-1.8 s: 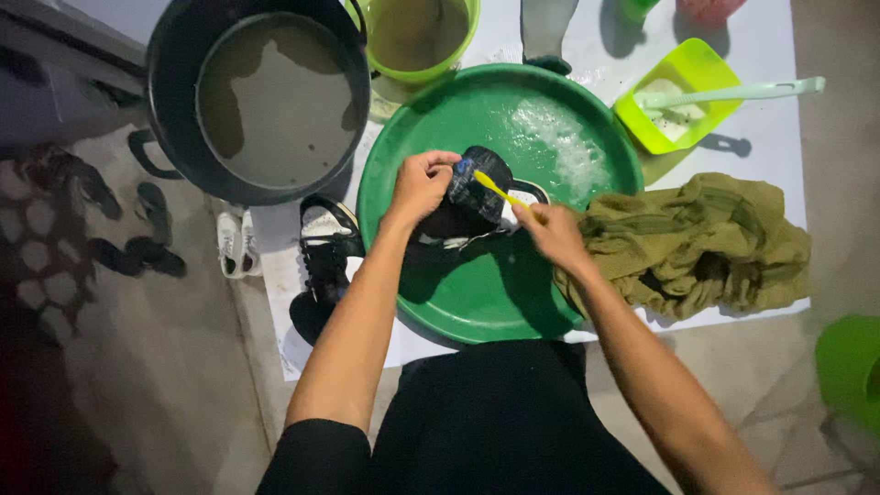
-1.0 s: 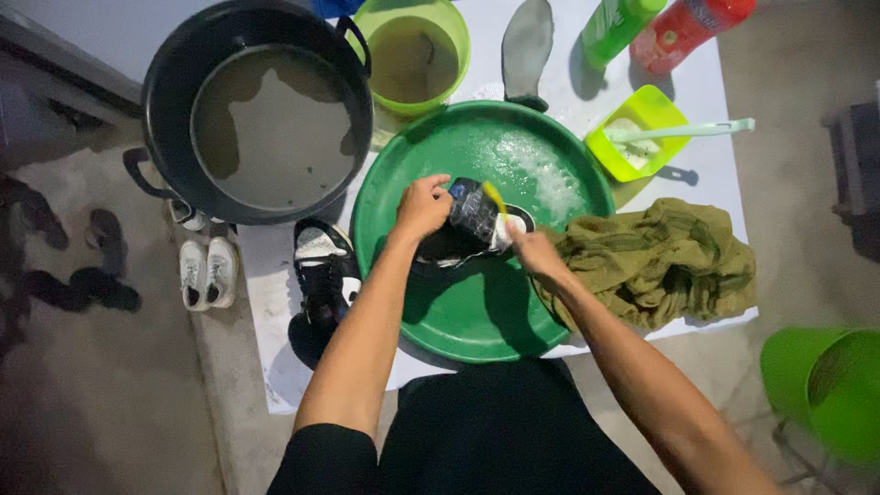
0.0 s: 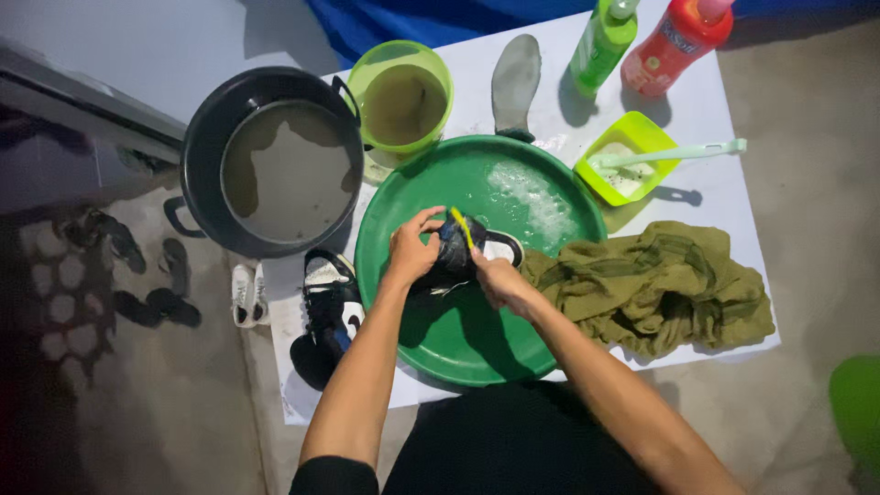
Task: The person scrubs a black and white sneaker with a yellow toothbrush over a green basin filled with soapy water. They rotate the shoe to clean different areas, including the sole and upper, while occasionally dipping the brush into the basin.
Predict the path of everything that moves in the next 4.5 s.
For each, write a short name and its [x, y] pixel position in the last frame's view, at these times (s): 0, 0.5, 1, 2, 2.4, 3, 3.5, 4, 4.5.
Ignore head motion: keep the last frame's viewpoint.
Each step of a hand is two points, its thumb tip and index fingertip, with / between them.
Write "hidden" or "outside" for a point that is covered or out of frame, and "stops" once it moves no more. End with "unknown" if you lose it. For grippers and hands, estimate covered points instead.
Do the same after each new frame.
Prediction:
yellow toothbrush: [465, 231] [479, 250] [464, 276] [467, 266] [483, 255] [480, 255] [467, 243] [465, 230] [460, 232]
right hand: [477, 243]/[487, 277] [479, 268]/[488, 297] [480, 284]/[489, 302] [479, 274]/[493, 301] [493, 269]/[505, 298] [489, 267]/[504, 296] [471, 254]/[490, 287] [471, 244]/[479, 278] [473, 247]/[482, 280]

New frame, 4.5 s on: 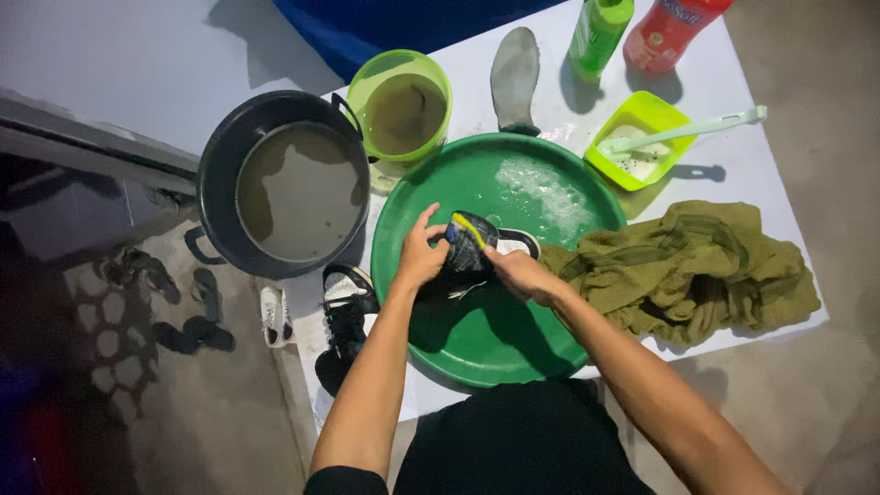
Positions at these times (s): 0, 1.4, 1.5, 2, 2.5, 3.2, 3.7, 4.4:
black, white and blue high-top sneaker: [467, 260] [470, 260] [470, 260] [472, 260] [470, 257] [449, 253] [460, 260] [457, 257]
yellow toothbrush: [473, 232] [485, 259] [499, 249] [503, 260] [513, 276] [649, 202] [652, 167] [647, 166]
left hand: [445, 242]/[437, 203] [450, 238]/[447, 212] [450, 239]/[451, 211] [448, 236]/[459, 231] [442, 234]/[452, 228] [411, 247]/[414, 237] [427, 267]/[426, 258] [492, 309]/[477, 292]
right hand: [488, 246]/[500, 279] [498, 271]/[518, 300] [508, 264]/[524, 294] [508, 275]/[527, 303] [519, 286]/[540, 317] [648, 213]/[650, 213] [668, 184]/[666, 178] [658, 172]/[657, 168]

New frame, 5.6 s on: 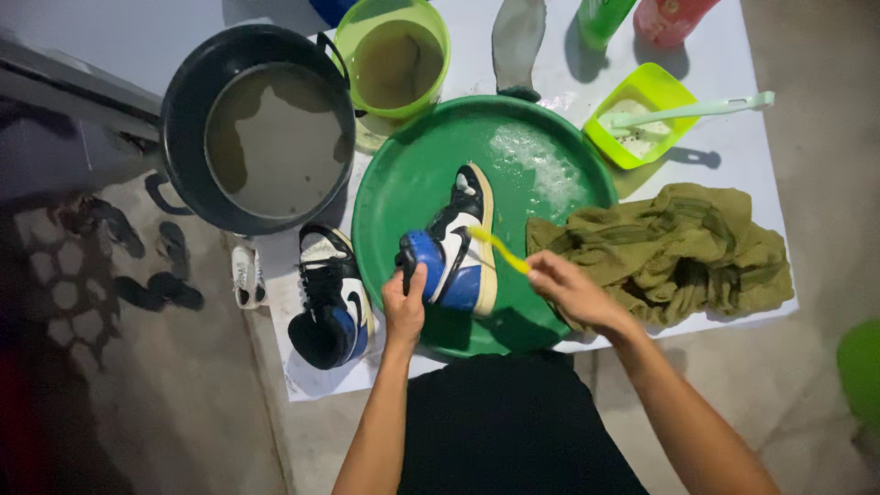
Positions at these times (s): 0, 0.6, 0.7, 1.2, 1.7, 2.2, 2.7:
black, white and blue high-top sneaker: [454, 245] [440, 244] [439, 242] [440, 235] stops
yellow toothbrush: [502, 252] [499, 242] [496, 240] [498, 232] [492, 243] [488, 257] [488, 242]
left hand: [421, 266]/[430, 277] [400, 253]/[411, 256] [394, 245]/[400, 251] [388, 236]/[395, 242] [390, 228]/[397, 233] [393, 233]/[382, 224] [453, 284]/[387, 231]
right hand: [529, 273]/[523, 275] [519, 261]/[523, 269] [519, 257]/[525, 264] [522, 260]/[525, 273] [510, 262]/[521, 271] [512, 272]/[522, 276] [510, 261]/[521, 267]

